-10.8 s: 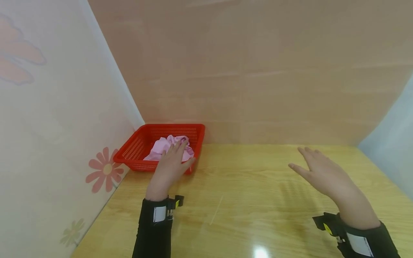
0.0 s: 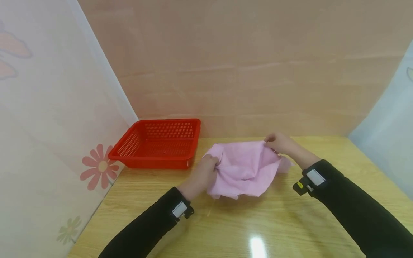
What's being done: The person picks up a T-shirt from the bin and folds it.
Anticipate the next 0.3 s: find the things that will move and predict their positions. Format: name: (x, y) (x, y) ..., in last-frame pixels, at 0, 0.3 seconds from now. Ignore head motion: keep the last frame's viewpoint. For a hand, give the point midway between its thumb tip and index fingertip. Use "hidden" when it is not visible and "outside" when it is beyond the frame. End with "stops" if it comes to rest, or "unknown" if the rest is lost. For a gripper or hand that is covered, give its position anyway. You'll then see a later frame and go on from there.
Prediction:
pink T-shirt: (245, 168) (245, 158)
left hand: (221, 170) (214, 157)
right hand: (269, 145) (275, 135)

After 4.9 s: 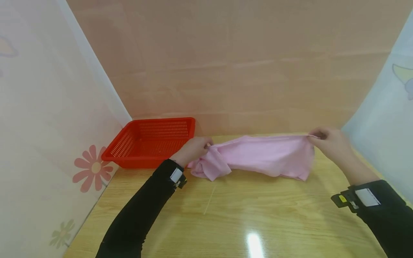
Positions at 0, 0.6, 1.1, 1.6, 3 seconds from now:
pink T-shirt: (255, 154) (252, 156) (252, 156) (253, 156) (247, 162)
left hand: (215, 150) (218, 153) (219, 176) (221, 177) (172, 154)
right hand: (315, 137) (304, 141) (303, 141) (306, 140) (334, 166)

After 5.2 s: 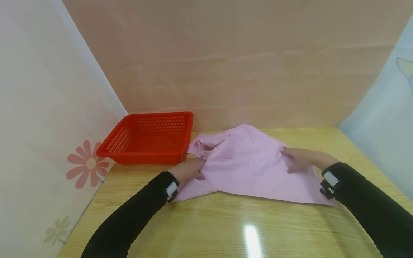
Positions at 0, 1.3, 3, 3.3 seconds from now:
left hand: (209, 172) (200, 210) (218, 142) unknown
right hand: (288, 163) (288, 161) (288, 147) (287, 137)

